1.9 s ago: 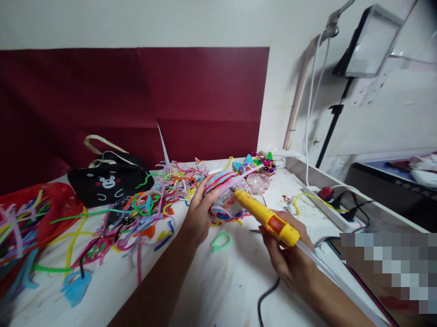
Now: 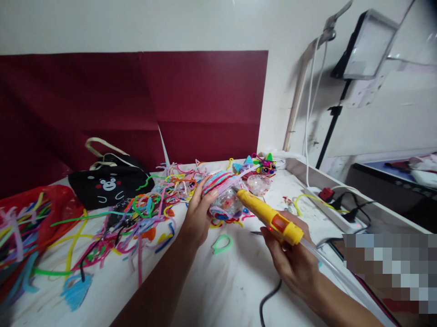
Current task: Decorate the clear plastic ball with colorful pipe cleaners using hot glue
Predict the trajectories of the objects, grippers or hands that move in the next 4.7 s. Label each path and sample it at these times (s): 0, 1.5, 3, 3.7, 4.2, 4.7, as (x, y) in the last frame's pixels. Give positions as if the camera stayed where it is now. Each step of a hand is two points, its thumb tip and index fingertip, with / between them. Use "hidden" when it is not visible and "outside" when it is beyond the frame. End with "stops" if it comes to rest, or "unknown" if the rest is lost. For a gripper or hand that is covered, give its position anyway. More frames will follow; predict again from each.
yellow hot glue gun: (273, 219) (274, 218) (269, 220) (265, 225) (271, 219) (282, 212)
right hand: (270, 233)/(272, 219) (270, 233)/(272, 221) (269, 236)/(268, 222) (267, 239)/(264, 228) (269, 234)/(270, 221) (271, 229)/(274, 217)

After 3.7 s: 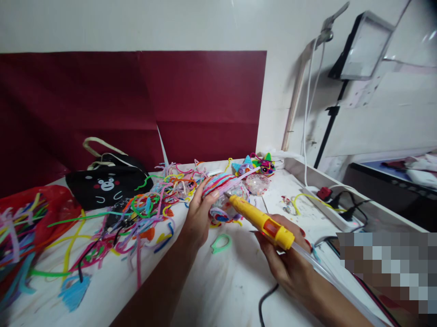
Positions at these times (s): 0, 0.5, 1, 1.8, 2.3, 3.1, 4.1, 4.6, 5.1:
clear plastic ball with pipe cleaner stripes: (223, 196) (223, 196) (221, 194) (223, 194) (229, 198) (231, 200) (233, 205) (235, 207) (236, 209)
yellow hot glue gun: (264, 223) (270, 217) (280, 210) (248, 283) stops
left hand: (218, 189)/(212, 175) (216, 189)/(211, 176) (212, 187)/(208, 175) (213, 189)/(206, 173) (224, 197)/(214, 172) (224, 197)/(216, 173) (215, 192)/(215, 176) (223, 194)/(226, 187) (220, 189)/(223, 183)
right hand: (266, 237)/(263, 226) (267, 233)/(269, 219) (270, 227)/(273, 216) (263, 256)/(256, 243) (250, 191)/(254, 193) (247, 198)/(257, 194) (246, 190)/(240, 184) (249, 192)/(243, 185) (248, 194)/(244, 189)

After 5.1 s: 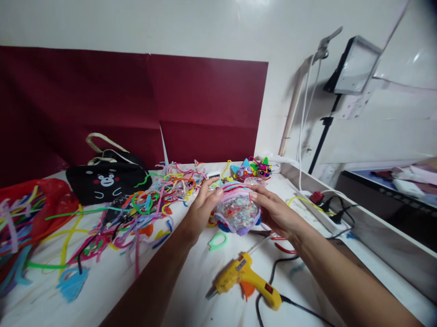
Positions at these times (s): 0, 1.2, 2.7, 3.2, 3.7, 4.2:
clear plastic ball with pipe cleaner stripes: (236, 207) (235, 206) (227, 205) (226, 202) (225, 202) (218, 198)
yellow hot glue gun: (244, 275) (244, 275) (244, 275) (244, 273) (242, 271) (262, 230)
left hand: (222, 187)/(224, 182) (245, 225)/(238, 188) (226, 200)/(223, 183) (222, 197)/(219, 180) (222, 198)/(218, 180) (214, 191)/(208, 174)
right hand: (247, 193)/(243, 189) (241, 207)/(244, 191) (247, 201)/(247, 184) (272, 304)/(268, 294) (258, 290)/(264, 292) (271, 260)/(267, 255)

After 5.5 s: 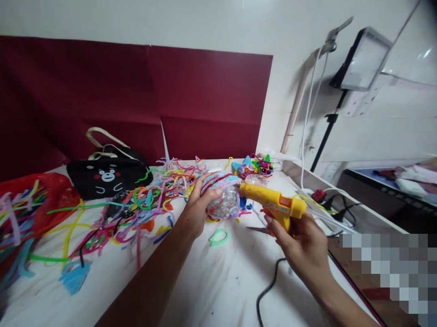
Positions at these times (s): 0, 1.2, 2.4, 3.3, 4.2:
yellow hot glue gun: (275, 202) (271, 210) stops
right hand: (268, 218)/(274, 211) (265, 225)/(264, 228) stops

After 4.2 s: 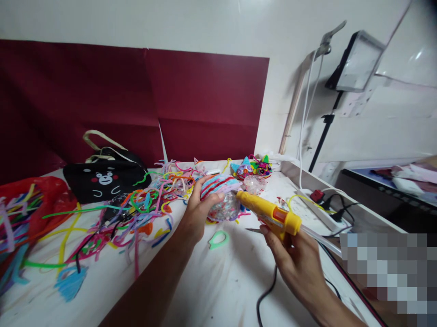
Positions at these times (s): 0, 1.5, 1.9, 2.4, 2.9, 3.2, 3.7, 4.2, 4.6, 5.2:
right hand: (266, 228)/(263, 228) (267, 229)/(265, 233) (266, 230)/(264, 231) (262, 236)/(259, 226) (265, 232)/(262, 230) (268, 229)/(266, 235) (265, 231)/(262, 230) (263, 236)/(259, 226) (267, 231)/(264, 231) (265, 230)/(267, 237)

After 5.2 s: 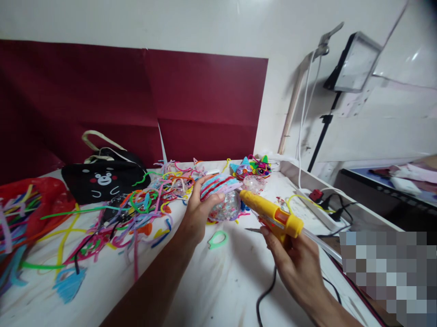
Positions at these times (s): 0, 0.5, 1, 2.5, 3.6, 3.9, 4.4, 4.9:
clear plastic ball with pipe cleaner stripes: (221, 197) (221, 197) (222, 197) (219, 196) (230, 203) stops
yellow hot glue gun: (274, 213) (274, 213) (274, 213) (255, 262) (255, 276) stops
left hand: (223, 193)/(213, 176) (223, 194)/(213, 177) (223, 193)/(213, 176) (220, 193)/(211, 174) (235, 202)/(224, 181) (234, 203)/(224, 181) (227, 198)/(218, 177) (227, 197)/(220, 181)
right hand: (265, 229)/(267, 237) (265, 229)/(267, 237) (266, 230)/(266, 232) (253, 282)/(261, 280) (247, 196)/(252, 192) (245, 196)/(251, 192) (239, 192)/(242, 186) (239, 190)/(237, 184)

